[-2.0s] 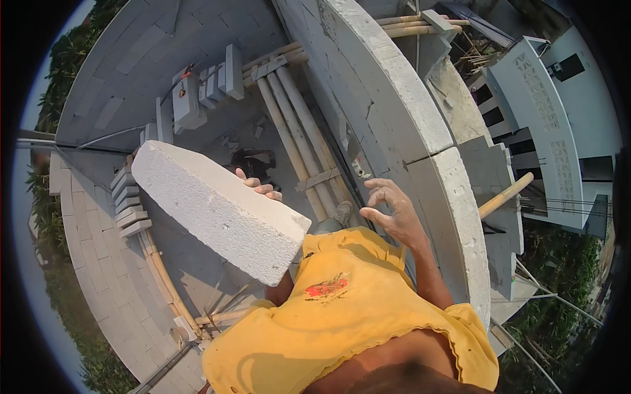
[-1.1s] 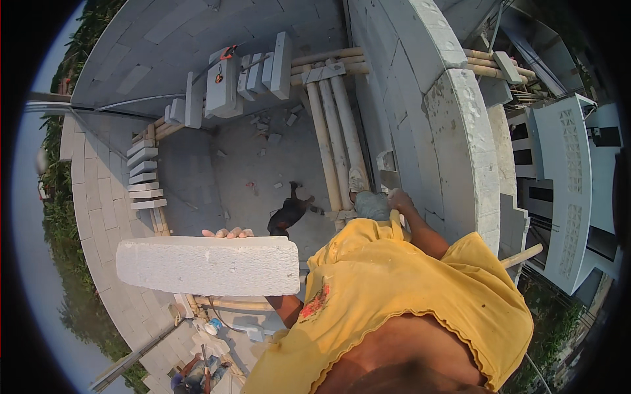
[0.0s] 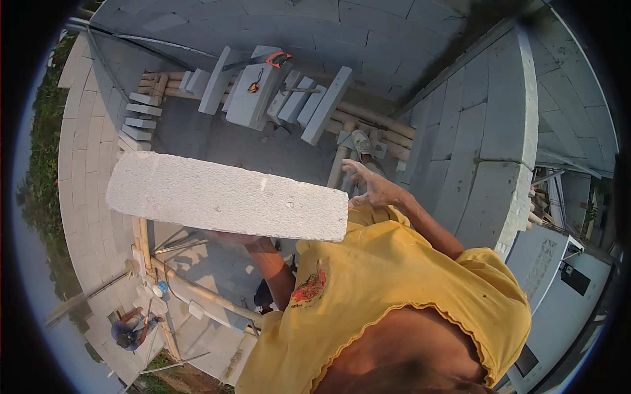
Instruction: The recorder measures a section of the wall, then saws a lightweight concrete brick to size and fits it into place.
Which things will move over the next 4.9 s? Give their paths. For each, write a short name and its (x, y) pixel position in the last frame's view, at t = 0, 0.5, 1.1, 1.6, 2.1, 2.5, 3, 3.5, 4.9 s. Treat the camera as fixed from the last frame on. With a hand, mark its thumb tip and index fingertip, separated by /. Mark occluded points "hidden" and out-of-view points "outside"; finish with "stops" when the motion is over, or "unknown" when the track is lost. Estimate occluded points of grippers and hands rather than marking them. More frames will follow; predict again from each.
white lightweight concrete brick: (227, 198) (252, 159) (314, 122) (293, 113) (284, 118) (284, 104) stops
hand saw with orange handle: (264, 60) (264, 60) (264, 60) (264, 60) (264, 60) (264, 60) (264, 60) (264, 62) (312, 109)
left hand: (202, 234)/(205, 196) (245, 225)/(242, 189) (288, 163)/(298, 156) (281, 143)/(285, 141) (277, 147)/(279, 148) (275, 133)/(277, 134) (275, 118)/(259, 120) (285, 117)/(274, 108) (284, 112)/(266, 104)
right hand: (350, 210)/(345, 163) (343, 151)/(320, 101) (350, 94)/(331, 80) (314, 91)/(297, 84) (299, 91)/(282, 90) (302, 80)/(290, 74) (300, 60)/(286, 59) (290, 60)/(282, 56) (337, 120)/(335, 114)

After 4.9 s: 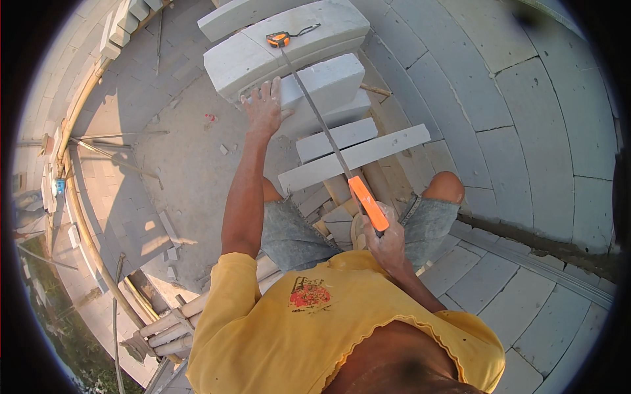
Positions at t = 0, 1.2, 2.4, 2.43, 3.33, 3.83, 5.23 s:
hand saw with orange handle: (345, 169) (330, 137) (319, 109) (321, 109) (324, 129) (339, 177) (318, 115)
right hand: (365, 218)/(370, 203) (348, 186)/(359, 166) (347, 162)/(358, 144) (345, 165)/(356, 147) (341, 178)/(351, 160) (355, 215)/(366, 198) (336, 165)/(345, 149)

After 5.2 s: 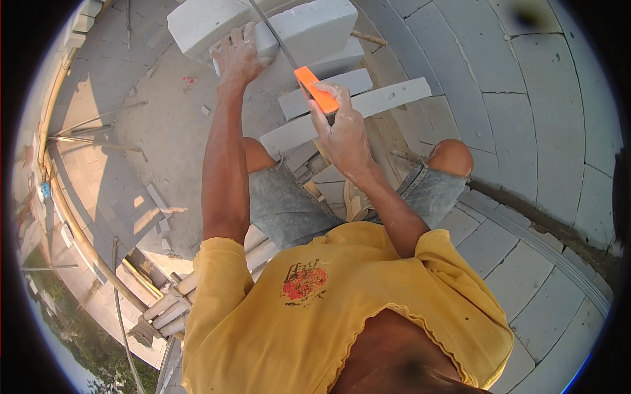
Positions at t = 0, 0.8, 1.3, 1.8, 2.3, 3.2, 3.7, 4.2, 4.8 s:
white lightweight concrete brick: (292, 37) (289, 38) (282, 41) (280, 37) (291, 39) (286, 38) (275, 36) (278, 38) (289, 41)
hand saw with orange handle: (297, 69) (294, 71) (328, 136) (339, 149) (309, 89) (317, 105) (338, 150) (324, 122) (320, 109)
left hand: (269, 58)/(250, 22) (268, 57)/(250, 23) (265, 59)/(245, 27) (261, 57)/(242, 24) (268, 56)/(250, 22) (264, 58)/(245, 23) (255, 57)/(237, 24) (258, 55)/(240, 22) (265, 60)/(246, 27)
right hand: (323, 127)/(332, 106) (323, 129)/(334, 109) (346, 176)/(357, 157) (355, 182)/(365, 163) (331, 132)/(341, 112) (333, 150)/(343, 133) (352, 184)/(359, 169) (341, 159)/(349, 141) (337, 152)/(345, 132)

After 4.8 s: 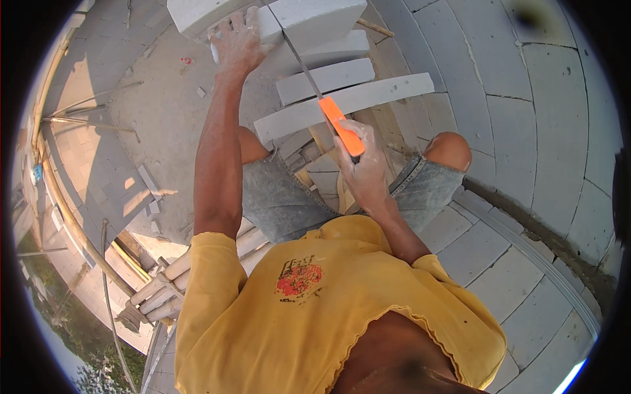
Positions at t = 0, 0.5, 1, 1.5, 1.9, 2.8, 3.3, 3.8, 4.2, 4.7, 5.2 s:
white lightweight concrete brick: (293, 25) (284, 26) (292, 25) (290, 26) (292, 28) (281, 32) (289, 29) (280, 33) (280, 33) (286, 30) (284, 28)
hand saw with orange handle: (320, 97) (345, 158) (317, 89) (316, 96) (318, 98) (336, 151) (313, 90) (324, 134) (325, 137) (344, 165) (416, 149)
right hand: (335, 143)/(346, 122) (355, 196)/(365, 180) (340, 145)/(348, 128) (332, 149)/(341, 133) (332, 141)/(341, 125) (351, 188)/(360, 174) (331, 144)/(340, 127) (338, 172)/(347, 157) (340, 174)/(349, 158) (358, 207)/(367, 194) (425, 220)/(444, 207)

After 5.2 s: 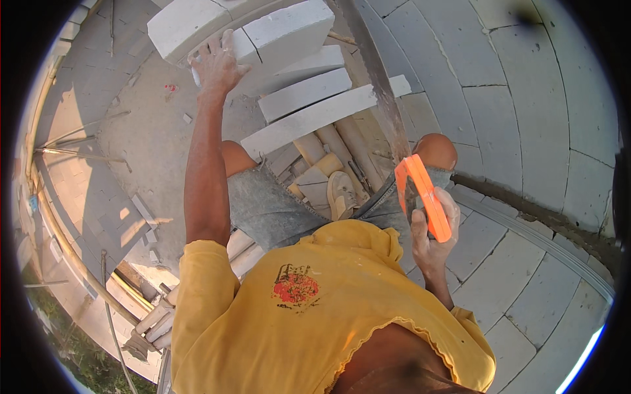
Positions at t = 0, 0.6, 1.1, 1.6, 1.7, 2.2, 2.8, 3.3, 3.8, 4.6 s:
hand saw with orange handle: (399, 148) (356, 128) (359, 141) (361, 145) (345, 118) (332, 84) (344, 125) (325, 74) (317, 73) (356, 134)
left hand: (246, 63)/(228, 28) (272, 28)/(253, 16) (269, 26)/(251, 16) (267, 24)/(250, 14) unknown
right hand: (416, 215)/(434, 200) (375, 182)/(386, 156) (378, 196)/(389, 169) (376, 183)/(387, 160) (369, 167)/(380, 144) (353, 136)/(363, 113) (368, 163)/(377, 141) (351, 126)/(359, 106) (340, 112)/(351, 92) (373, 176)/(387, 154)

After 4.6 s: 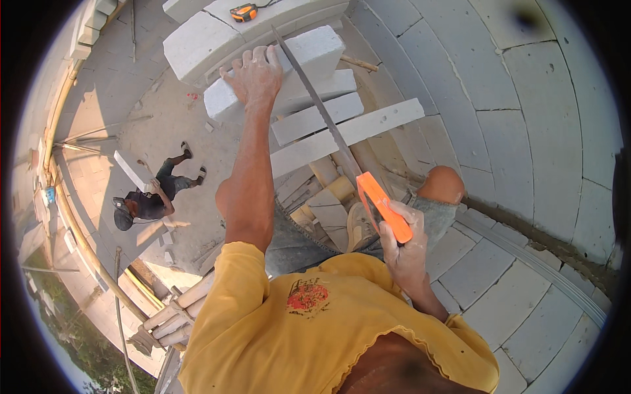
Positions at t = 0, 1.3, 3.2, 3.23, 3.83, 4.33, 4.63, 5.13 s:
hand saw with orange handle: (355, 169) (320, 97) (319, 98) (323, 100) (356, 176) (330, 114) (344, 166) (325, 106)
right hand: (370, 210)/(384, 189) (341, 150)/(352, 132) (356, 180)/(367, 163) (355, 177)/(366, 161) (367, 206)/(378, 190) (352, 167)/(362, 151) (359, 196)/(372, 179) (344, 156)/(355, 139)

